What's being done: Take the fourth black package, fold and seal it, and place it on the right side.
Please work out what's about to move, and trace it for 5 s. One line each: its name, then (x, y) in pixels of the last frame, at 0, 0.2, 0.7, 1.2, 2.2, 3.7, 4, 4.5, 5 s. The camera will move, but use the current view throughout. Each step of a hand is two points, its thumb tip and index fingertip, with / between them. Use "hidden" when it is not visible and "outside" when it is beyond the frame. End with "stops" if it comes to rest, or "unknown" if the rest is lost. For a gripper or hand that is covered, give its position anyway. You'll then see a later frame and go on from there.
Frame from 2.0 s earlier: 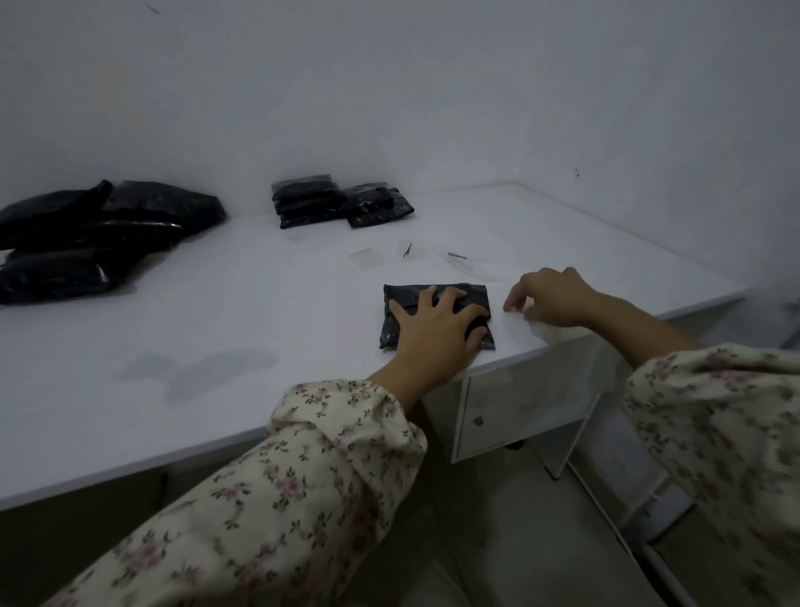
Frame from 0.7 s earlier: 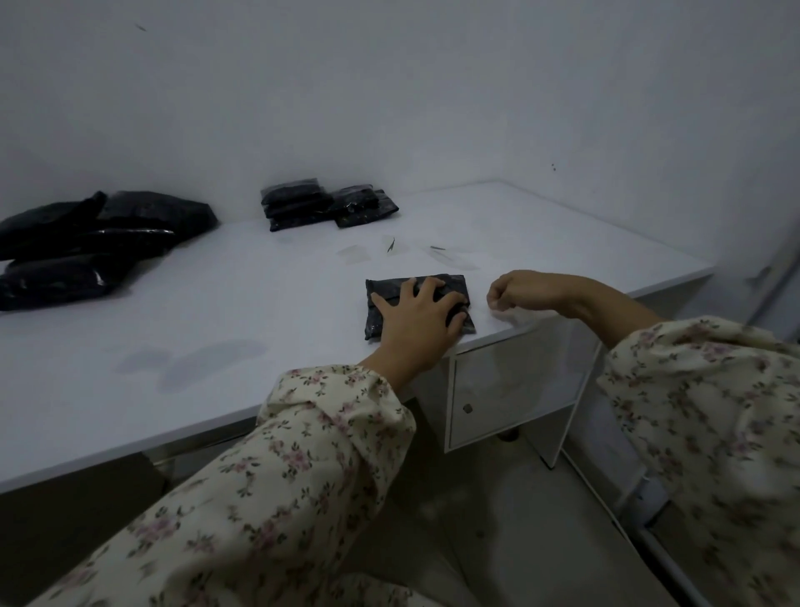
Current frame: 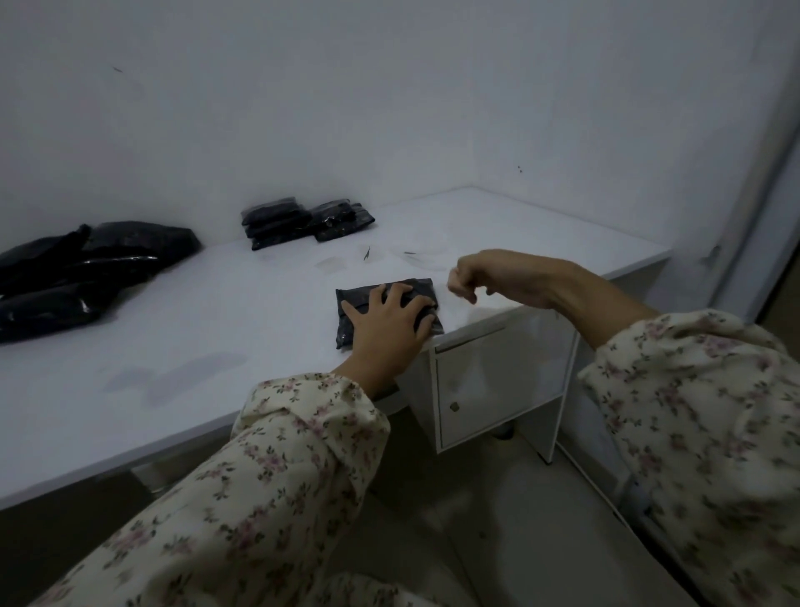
small black plastic package: (388, 313) (374, 315) (331, 327) (331, 327) (330, 325) (289, 342) stops
strip of clear tape: (465, 308) (443, 288) (350, 273) (350, 240) (361, 284) (286, 317) stops
left hand: (429, 313)/(427, 300) (418, 316)/(416, 301) (318, 279)/(356, 305) (335, 290)/(350, 309) (301, 289)/(310, 291) (244, 334)/(242, 341) (246, 333)/(258, 340) (245, 333)/(245, 336) (245, 334)/(254, 338)
right hand: (457, 284)/(466, 292) (427, 264)/(441, 272) (339, 213)/(342, 227) (351, 194)/(353, 206) (386, 247)/(399, 260) (326, 304)/(330, 303) (327, 305)/(331, 304) (326, 300)/(337, 296) (318, 303)/(341, 300)

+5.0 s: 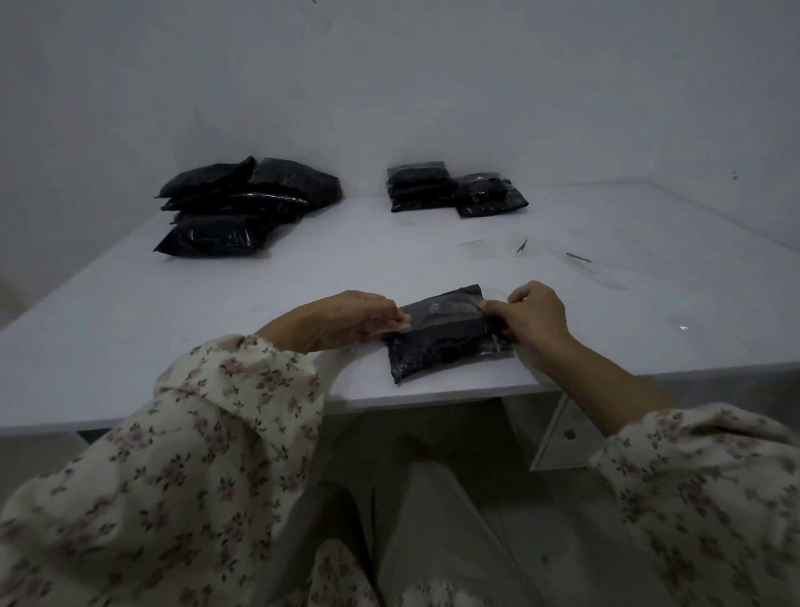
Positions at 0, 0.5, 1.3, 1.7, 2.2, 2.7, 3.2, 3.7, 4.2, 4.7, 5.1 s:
small black plastic package: (446, 333) (445, 328) (440, 315) (438, 305) (423, 290) (387, 268) (391, 259) (418, 234) (397, 278) (391, 284) (391, 285)
strip of clear tape: (442, 309) (437, 304) (431, 299) (427, 291) (412, 278) hidden hidden hidden hidden hidden hidden
left hand: (400, 312)/(409, 321) (399, 319)/(395, 325) (381, 299)/(375, 313) (379, 296)/(385, 306) (359, 286)/(361, 287) (432, 199)/(421, 205) (420, 204)/(408, 204) (386, 228)/(398, 226) (353, 289)/(363, 291) (361, 324)/(362, 310) (360, 308)/(363, 309)
right hand: (479, 298)/(505, 301) (459, 295)/(476, 308) (464, 292)/(479, 296) (467, 293)/(466, 295) (454, 277)/(451, 277) (414, 244)/(424, 237) (434, 224)/(425, 230) (405, 239)/(408, 225) (361, 310)/(379, 289) (377, 319)/(375, 302) (374, 307)/(376, 307)

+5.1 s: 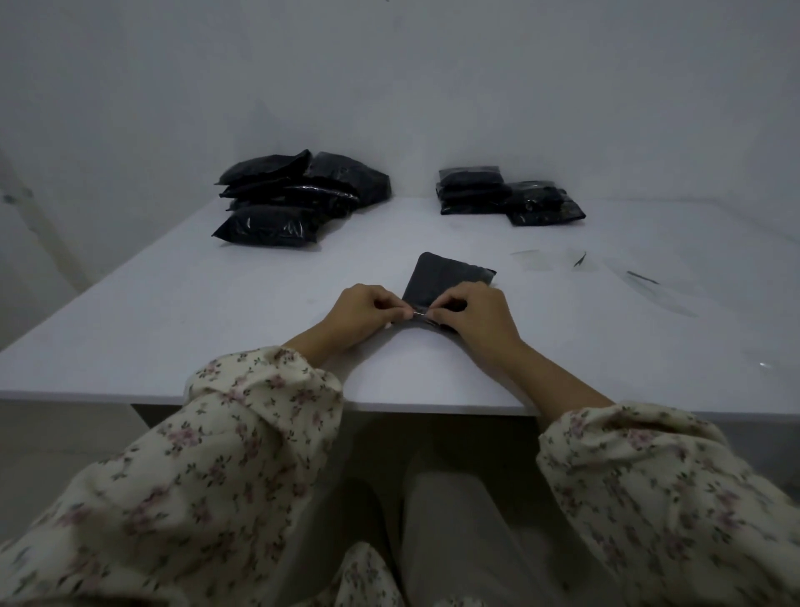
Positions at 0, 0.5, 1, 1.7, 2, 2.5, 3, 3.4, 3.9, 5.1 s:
small black plastic package: (446, 289) (447, 291) (442, 292) (445, 294) (434, 290) (414, 312) (416, 316) (418, 323) stops
left hand: (412, 310)/(415, 311) (408, 325)/(414, 312) (414, 312)/(409, 303) (416, 316)/(407, 274) (418, 284)/(392, 257) (413, 260)/(423, 266) (415, 264)/(421, 248) (414, 271)/(409, 257) (407, 276)/(414, 249) (389, 270)/(404, 249)
right hand: (428, 310)/(429, 311) (431, 305)/(432, 311) (426, 317)/(437, 304) (435, 294)/(486, 271) (428, 303)/(478, 254) (437, 274)/(430, 275) (429, 267)/(420, 252) (434, 271)/(420, 266) (435, 277)/(413, 283) (424, 308)/(402, 282)

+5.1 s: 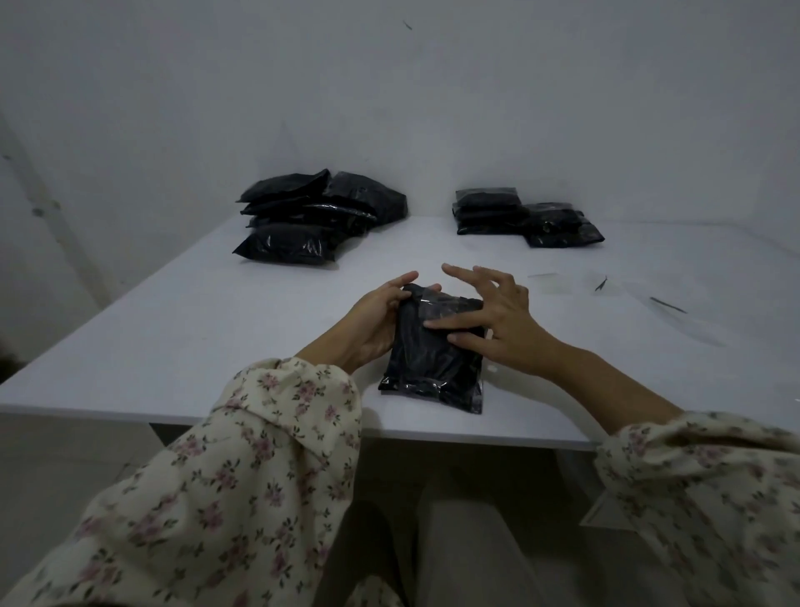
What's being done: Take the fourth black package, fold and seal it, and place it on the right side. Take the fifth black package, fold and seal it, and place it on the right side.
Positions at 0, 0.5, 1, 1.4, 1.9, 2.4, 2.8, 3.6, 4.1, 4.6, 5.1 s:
small black plastic package: (436, 348) (420, 328) (433, 275) (507, 192) (532, 195) (556, 199) stops
large black plastic package: (289, 244) (289, 244) (289, 244) (289, 244) (289, 244) (289, 244) (286, 242) (390, 277) (413, 295) (418, 302) (423, 302)
left hand: (409, 293)/(424, 272) (383, 305)/(391, 281) (391, 258)/(401, 240) (448, 199)/(453, 202) (472, 242)/(464, 234) (442, 241)/(438, 231) (337, 250)/(317, 230) (321, 220)/(345, 241) (364, 239)/(389, 258) (381, 271)/(383, 268) (376, 269)/(389, 269)
right hand: (445, 333)/(423, 306) (447, 341)/(423, 319) (477, 296)/(452, 238) (519, 189)/(521, 196) unknown

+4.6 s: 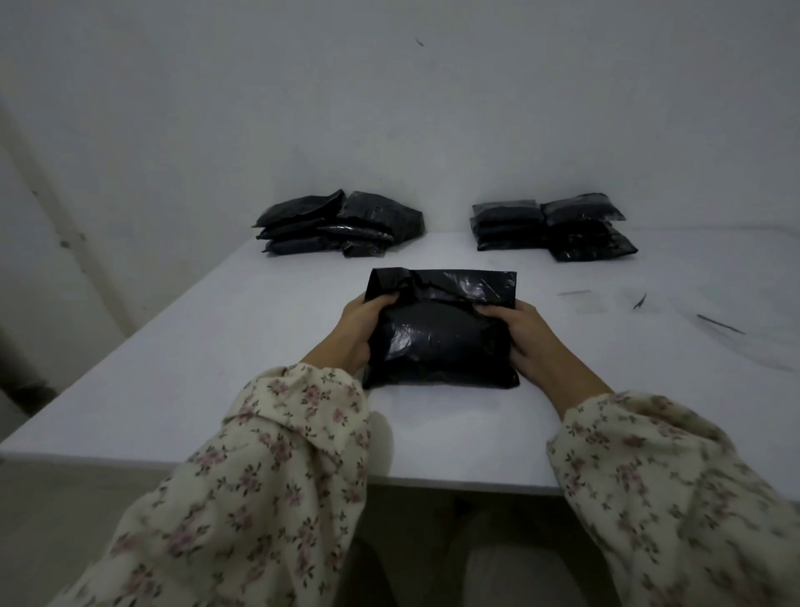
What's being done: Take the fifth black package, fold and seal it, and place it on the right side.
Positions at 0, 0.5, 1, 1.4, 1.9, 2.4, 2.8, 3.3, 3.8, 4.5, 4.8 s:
large black plastic package: (441, 329) (448, 330) (449, 352) (452, 356) (461, 363) (467, 376) (587, 439) outside outside outside outside
left hand: (401, 297)/(402, 293) (396, 295)/(409, 295) (388, 322)/(399, 305) (449, 327)/(450, 303) (464, 348)/(480, 333) (481, 356)/(493, 329) (602, 403)/(602, 371) outside/(785, 402) outside outside outside
right hand: (472, 310)/(468, 299) (472, 306)/(470, 300) (482, 322)/(474, 319) (483, 326)/(472, 325) (511, 334)/(497, 326) (507, 349)/(502, 327) (628, 375)/(614, 376) outside/(793, 408) outside outside outside

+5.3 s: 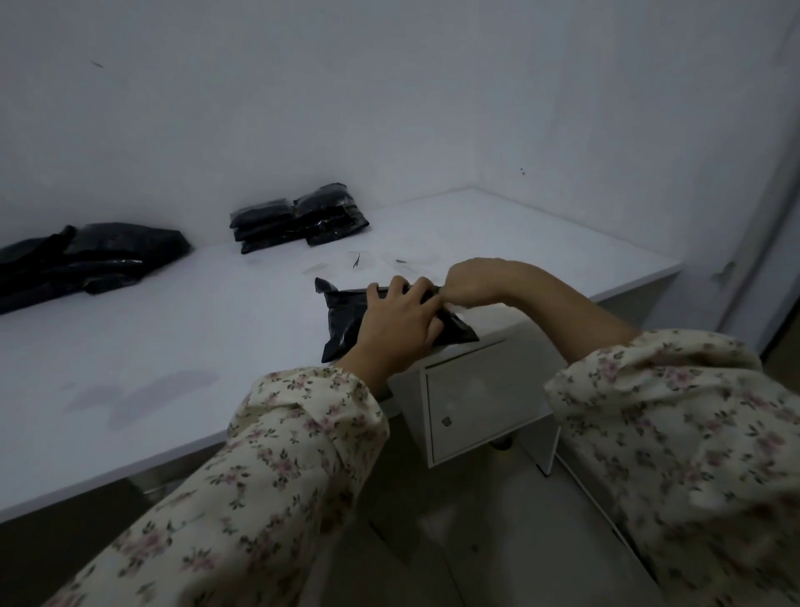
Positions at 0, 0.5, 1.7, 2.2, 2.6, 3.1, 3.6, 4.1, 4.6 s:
large black plastic package: (394, 319) (260, 354) (145, 368) (145, 368) (145, 368) (145, 368) (140, 363) (148, 366) (140, 370)
strip of clear tape: (460, 315) (315, 323) (251, 306) (241, 308) (229, 323) (230, 325) (229, 326) (228, 330) (225, 334)
left hand: (437, 314)/(428, 304) (338, 324)/(341, 317) (271, 291)/(272, 305) (241, 306)/(244, 315) (224, 321)/(202, 332) (228, 319)/(209, 331) (229, 321)/(212, 331) (227, 323)/(212, 332) (221, 327)/(198, 338)
right hand: (450, 292)/(463, 300) (328, 285)/(333, 294) (314, 277)/(319, 283) (312, 285)/(314, 292) (306, 305)/(310, 308) (304, 314)/(306, 314) (300, 322)/(312, 321) (299, 328)/(316, 322) (296, 301)/(318, 324)

